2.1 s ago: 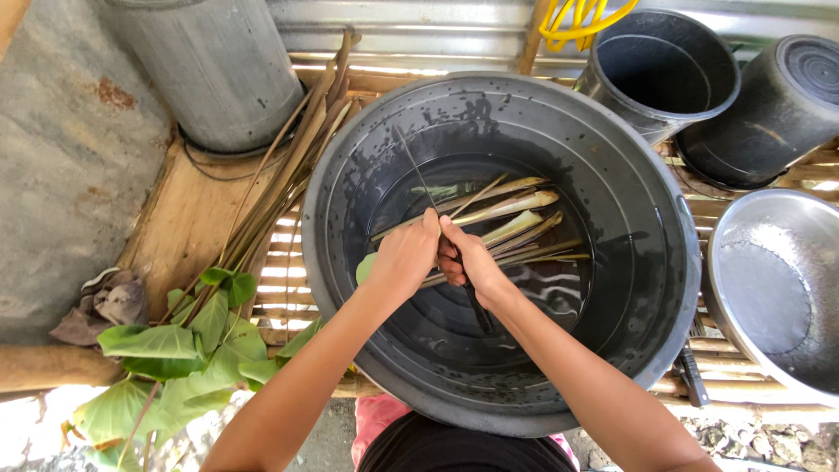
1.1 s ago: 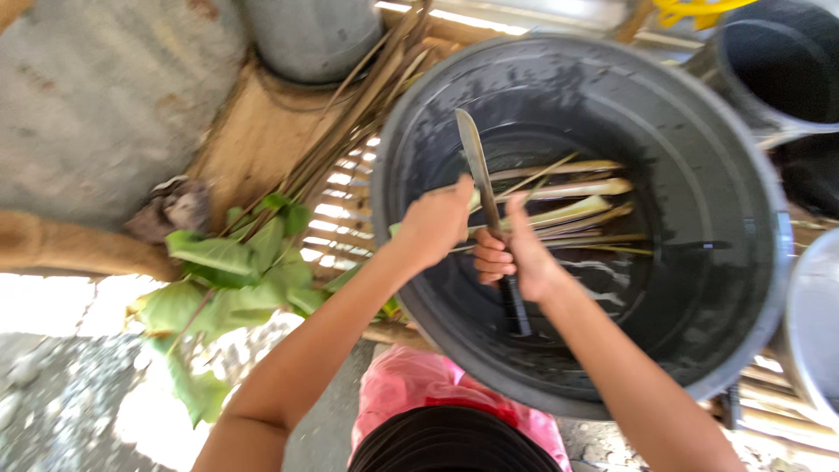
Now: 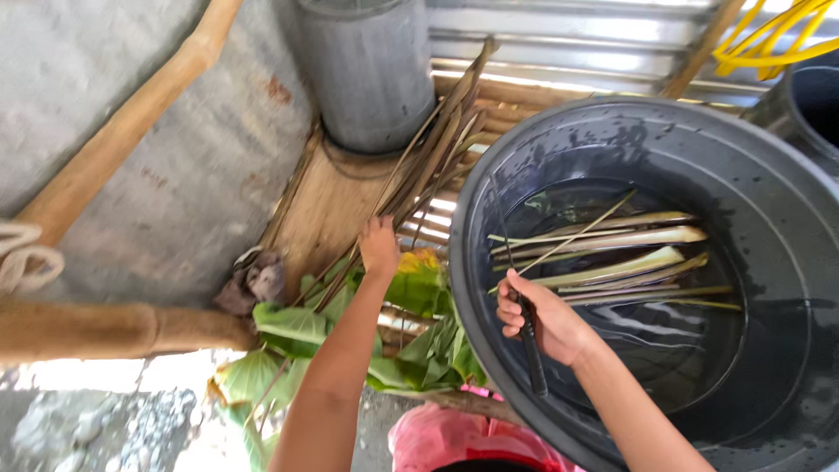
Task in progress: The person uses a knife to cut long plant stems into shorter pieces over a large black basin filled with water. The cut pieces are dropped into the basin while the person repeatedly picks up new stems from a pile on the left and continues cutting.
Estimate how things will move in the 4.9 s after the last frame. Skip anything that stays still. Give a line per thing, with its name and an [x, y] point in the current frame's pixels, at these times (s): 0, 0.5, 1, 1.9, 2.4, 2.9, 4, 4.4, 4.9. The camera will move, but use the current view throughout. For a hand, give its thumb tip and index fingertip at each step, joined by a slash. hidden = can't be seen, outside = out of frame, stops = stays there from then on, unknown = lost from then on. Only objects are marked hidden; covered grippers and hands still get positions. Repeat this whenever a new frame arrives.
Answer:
black-handled knife: [516, 286] [545, 283] [543, 291] [556, 267] [609, 268] [666, 252] [608, 314] [604, 308] [609, 297]
long taro stem with leaf: [391, 216] [488, 165] [493, 248] [472, 253] [475, 248] [490, 298] [476, 260] [488, 265] [497, 270]
left hand: [395, 237]/[390, 220] [471, 192]/[490, 154] [556, 248]/[568, 236] [546, 248]/[541, 250] [554, 246]/[561, 239] [615, 277]/[617, 251] [561, 260]/[558, 256] [581, 266]/[576, 266] [595, 269]/[594, 268]
right hand: [513, 272]/[507, 297] [567, 255]/[534, 288] [582, 268]/[538, 293] [563, 235]/[563, 279] [594, 253]/[608, 292] [643, 239]/[636, 257] [573, 321]/[605, 325] [569, 318]/[595, 317] [574, 307]/[594, 308]

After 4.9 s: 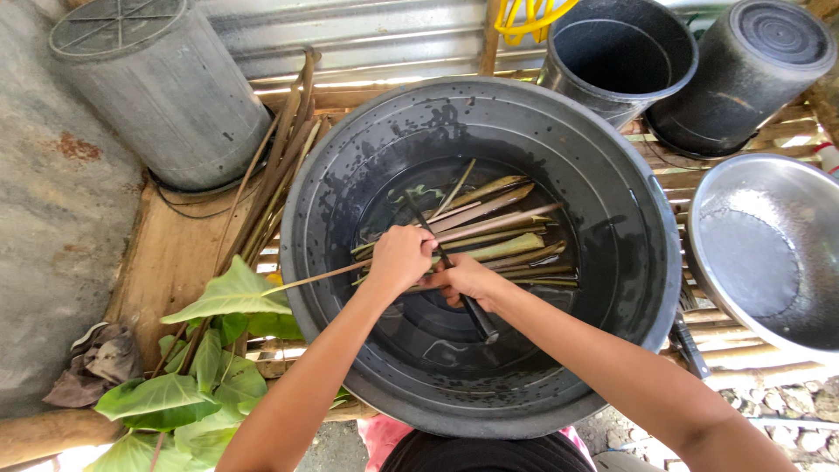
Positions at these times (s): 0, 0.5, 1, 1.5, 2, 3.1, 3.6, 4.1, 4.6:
black-handled knife: [448, 265] [474, 235] [612, 143] [484, 250] [473, 236] [471, 241] [475, 243] [478, 249] [462, 274]
long taro stem with leaf: [343, 270] [330, 270] [439, 197] [455, 198] [461, 234] [452, 231] [453, 233] [460, 233] [329, 250]
left hand: [430, 243]/[431, 242] [425, 235]/[437, 216] [393, 221]/[390, 211] [451, 222]/[450, 213] [454, 248]/[457, 216] [462, 232]/[458, 227] [464, 233]/[460, 225] [462, 237]/[464, 225] [327, 243]/[314, 221]
right hand: [422, 283]/[438, 278] [446, 246]/[460, 258] [583, 131]/[584, 152] [505, 205]/[469, 250] [472, 216]/[472, 253] [472, 226]/[473, 253] [475, 222]/[480, 257] [479, 220]/[486, 266] [443, 259]/[454, 288]

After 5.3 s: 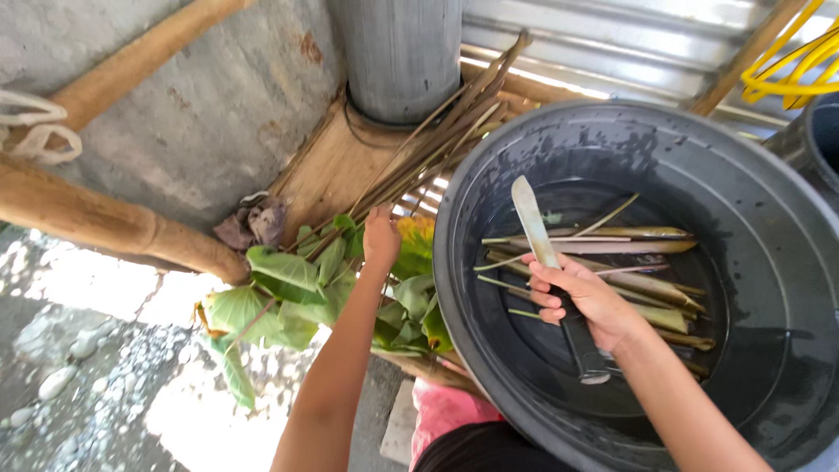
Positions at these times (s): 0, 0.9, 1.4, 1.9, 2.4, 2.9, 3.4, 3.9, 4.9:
black-handled knife: [557, 278] [576, 279] [607, 280] [613, 290] [617, 280] [617, 275] [617, 282] [615, 277] [659, 308]
thin taro stem with small leaf: [400, 194] [448, 99] [548, 252] [556, 245] [561, 248] [562, 249] [560, 227] [517, 233] [667, 179]
left hand: [392, 224]/[390, 205] [429, 120]/[437, 113] [573, 262]/[583, 251] [568, 249]/[570, 245] [564, 250]/[567, 243] [588, 257]/[592, 251] [609, 227]/[605, 231] [586, 237]/[589, 235] [613, 213]/[616, 214]
right hand: [536, 269]/[524, 262] [561, 258]/[544, 254] [621, 251]/[595, 273] [619, 248]/[608, 284] [624, 250]/[615, 288] [622, 249]/[614, 289] [631, 250]/[617, 294] [610, 250]/[603, 286] [703, 250]/[636, 260]

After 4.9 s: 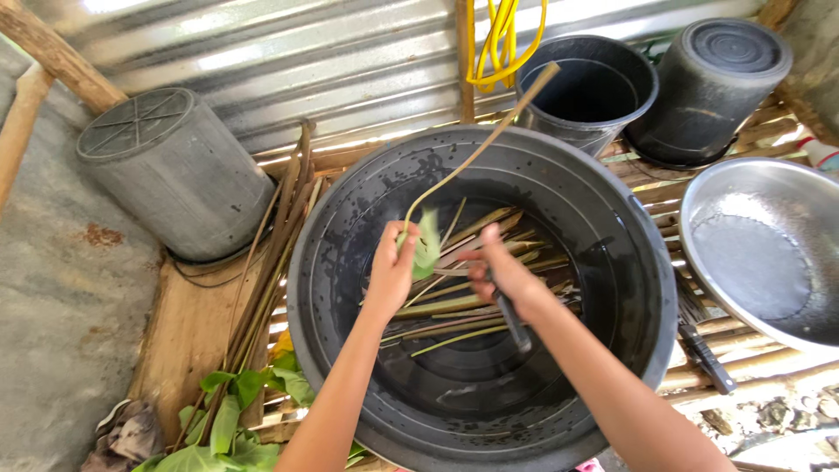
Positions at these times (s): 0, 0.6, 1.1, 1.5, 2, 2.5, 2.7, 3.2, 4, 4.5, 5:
black-handled knife: [496, 285] [456, 251] [464, 246] [459, 262] [464, 278] [448, 314] [437, 326] [440, 313] [454, 308] [454, 308] [442, 299]
thin taro stem with small leaf: [433, 190] [515, 257] [482, 239] [477, 248] [413, 252] [237, 367] [301, 373] hidden hidden hidden hidden
taro stem with broad leaf: hidden hidden hidden hidden hidden hidden hidden [265, 290] [237, 219] [359, 307] [368, 304]
left hand: [413, 237]/[417, 235] [440, 272]/[435, 234] [430, 252]/[426, 244] [446, 266]/[443, 255] [416, 253]/[416, 243] [251, 360]/[226, 349] [314, 374]/[282, 358] [283, 322]/[268, 307] [238, 229]/[244, 218] [407, 288]/[412, 277] [422, 290]/[418, 283]
right hand: [490, 225]/[462, 256] [449, 256]/[452, 227] [459, 245]/[455, 229] [455, 251]/[446, 234] [474, 230]/[428, 268] [427, 293]/[404, 310] [416, 306]/[396, 326] [422, 294]/[398, 307] [437, 281]/[411, 300] [441, 273]/[440, 302] [436, 270]/[430, 295]

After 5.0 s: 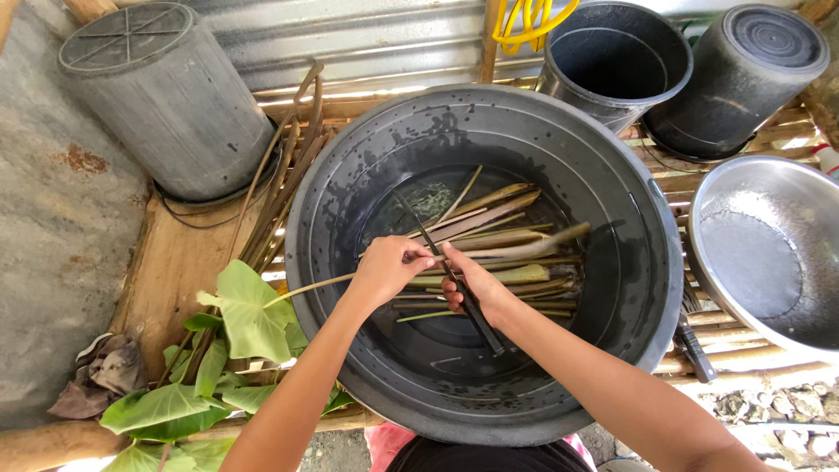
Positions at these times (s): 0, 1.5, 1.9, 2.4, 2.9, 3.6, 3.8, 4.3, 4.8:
black-handled knife: [450, 274] [458, 265] [470, 249] [588, 209] [464, 242] [457, 252] [458, 255] [449, 284] [414, 277]
taro stem with broad leaf: [374, 271] [371, 268] [357, 282] [442, 216] [453, 233] [451, 237] [449, 243] [242, 244] hidden
left hand: [431, 263]/[427, 256] [430, 262]/[426, 267] [443, 261]/[450, 228] [396, 231]/[386, 221] [452, 252]/[440, 253] [449, 254]/[447, 244] [446, 256]/[445, 247] [257, 242]/[244, 233] [279, 279]/[254, 260]
right hand: [446, 244]/[437, 269] [457, 244]/[456, 276] [451, 239]/[456, 260] [591, 183]/[569, 199] [464, 227]/[452, 238] [458, 234]/[456, 258] [459, 238]/[457, 260] [449, 243]/[404, 289] [398, 261]/[372, 284]

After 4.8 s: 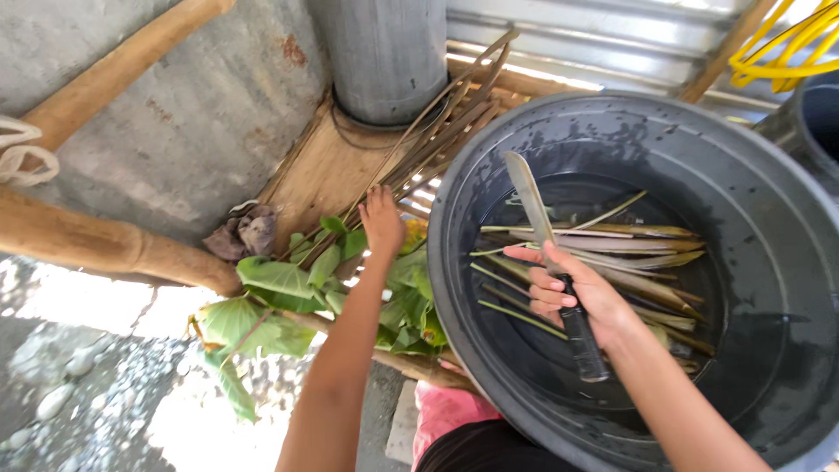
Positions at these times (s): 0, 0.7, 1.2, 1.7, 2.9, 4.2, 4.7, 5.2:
black-handled knife: [556, 266] [570, 263] [570, 276] [560, 280] [559, 280] [570, 272] [716, 269] [656, 268]
long reddish taro stem with leaf: [374, 203] [380, 189] [481, 173] [474, 224] [469, 230] [444, 223] [507, 210] [537, 215]
left hand: [397, 212]/[385, 186] [399, 184]/[391, 176] [499, 172]/[519, 147] [544, 245]/[543, 241] [544, 240]/[543, 238] [555, 241]/[575, 220] [565, 225]/[561, 216] [565, 228]/[559, 219]
right hand: [550, 244]/[508, 254] [564, 242]/[526, 246] [558, 253]/[536, 255] [528, 274]/[543, 279] [526, 280]/[543, 277] [560, 246]/[548, 260] [729, 235]/[703, 246] [660, 233]/[645, 255]

